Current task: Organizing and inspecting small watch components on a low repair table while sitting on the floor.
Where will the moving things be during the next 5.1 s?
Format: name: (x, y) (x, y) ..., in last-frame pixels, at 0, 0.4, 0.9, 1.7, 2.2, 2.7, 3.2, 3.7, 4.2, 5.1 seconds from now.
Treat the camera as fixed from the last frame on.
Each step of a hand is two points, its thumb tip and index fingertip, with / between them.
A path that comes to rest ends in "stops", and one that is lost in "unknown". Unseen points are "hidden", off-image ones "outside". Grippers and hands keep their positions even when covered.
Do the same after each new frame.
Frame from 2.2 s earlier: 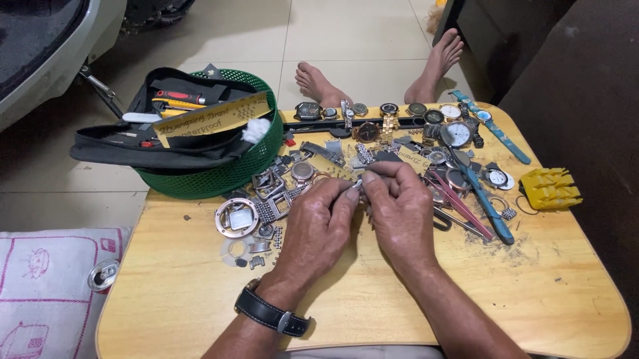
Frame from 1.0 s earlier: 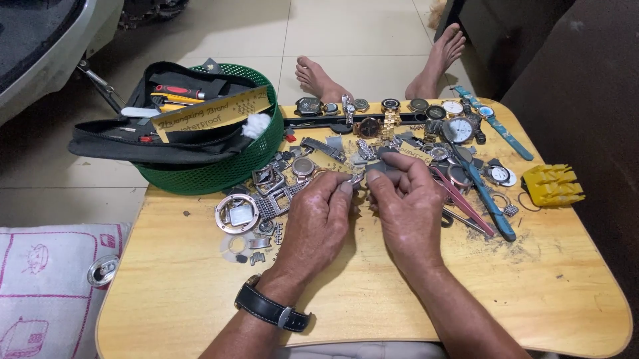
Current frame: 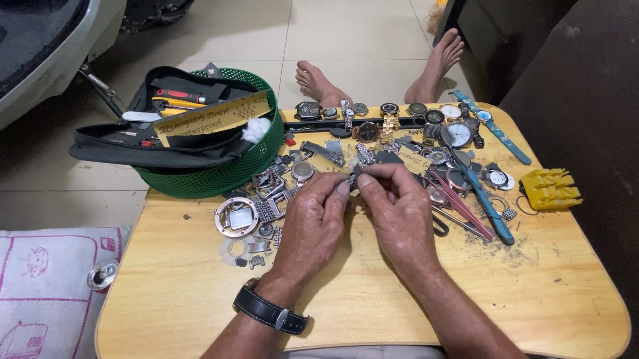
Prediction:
left hand: (341, 185)/(356, 178) (339, 185)/(356, 179) (343, 187)/(359, 184) (340, 186)/(355, 190) (342, 187)/(357, 189) (342, 189)/(357, 192) stops
right hand: (360, 182)/(361, 170) (378, 183)/(368, 171) (367, 178)/(369, 169) (365, 184)/(366, 174) (361, 185)/(369, 169) (365, 175)/(372, 167) (365, 177)/(365, 173) (366, 173)/(367, 163) (363, 174)/(360, 169) (364, 180)/(360, 168)

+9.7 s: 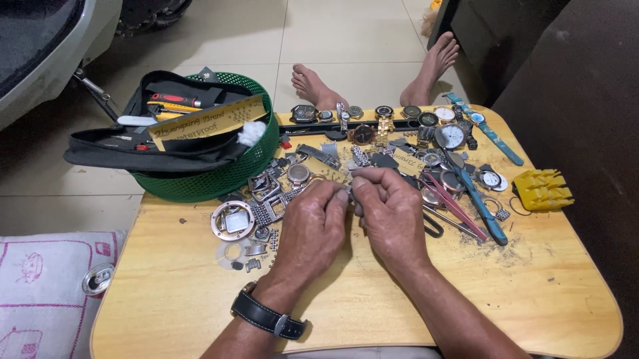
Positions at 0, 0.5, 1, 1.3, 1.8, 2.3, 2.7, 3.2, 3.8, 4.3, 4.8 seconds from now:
small dark gray sandpaper piece: (352, 183) (353, 182) (354, 181) (351, 180) (354, 180) (351, 182) (351, 179) (350, 181) (352, 184) (350, 179) (364, 177)
right hand: (360, 183)/(354, 174) (363, 179)/(359, 169) (363, 174)/(360, 167) (362, 176)/(355, 171) (361, 175)/(357, 170) (359, 179)/(356, 173) (361, 177)/(356, 172) (358, 184)/(354, 179) (359, 181)/(354, 177) (359, 181)/(352, 175) (371, 170)/(364, 172)

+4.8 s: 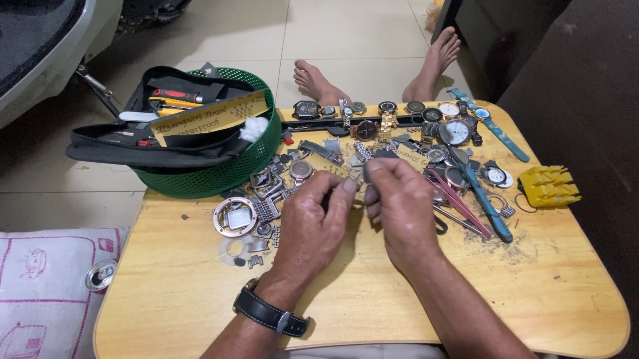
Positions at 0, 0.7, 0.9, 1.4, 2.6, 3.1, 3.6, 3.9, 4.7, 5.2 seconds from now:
small dark gray sandpaper piece: (366, 173) (357, 174) (355, 174) (355, 179) (353, 178) (359, 182) (359, 182) (360, 180) (365, 177) (357, 178)
left hand: (343, 183)/(350, 196) (341, 186)/(356, 191) (346, 192)/(363, 191) (343, 190)/(358, 189) (342, 189)/(356, 183) (344, 189)/(358, 183) (346, 189)/(359, 184) (346, 190)/(360, 184) (338, 186)/(349, 179) (337, 187)/(345, 168)
right hand: (373, 165)/(367, 167) (363, 171)/(360, 167) (362, 169)/(357, 162) (362, 175)/(357, 167) (361, 174)/(360, 169) (366, 179)/(353, 166) (367, 180)/(354, 170) (368, 175)/(361, 163) (370, 168)/(367, 155) (364, 178)/(366, 165)

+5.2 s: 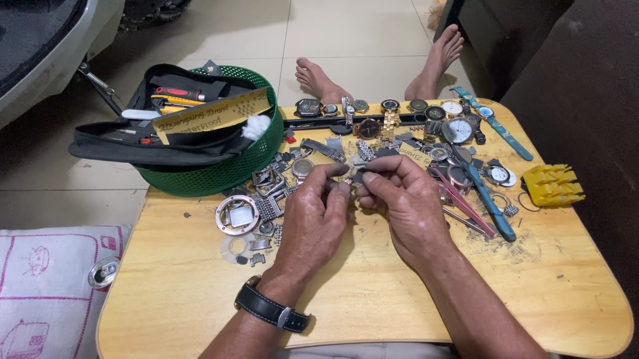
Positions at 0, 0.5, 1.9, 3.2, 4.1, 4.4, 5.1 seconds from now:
left hand: (340, 186)/(348, 167) (343, 182)/(351, 174) (343, 186)/(352, 186) (347, 191)/(357, 193) stops
right hand: (367, 177)/(369, 164) (356, 193)/(356, 175) (361, 178)/(360, 173) (371, 174)/(364, 167) (367, 178)/(361, 172) (364, 179)/(359, 175) (362, 182)/(355, 176)

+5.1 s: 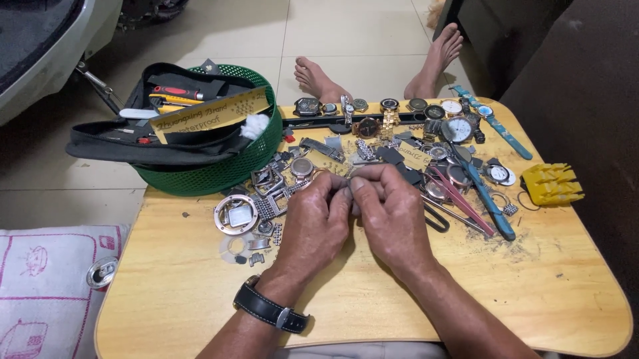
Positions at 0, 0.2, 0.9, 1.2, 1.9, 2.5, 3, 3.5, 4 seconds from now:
right hand: (361, 182)/(354, 177) (368, 177)/(361, 171) (374, 172)/(368, 164) (363, 177)/(360, 172) (373, 176)/(366, 168) (368, 177)/(362, 169) (366, 178)/(362, 172) (368, 176)/(364, 168) (364, 177)/(358, 170)

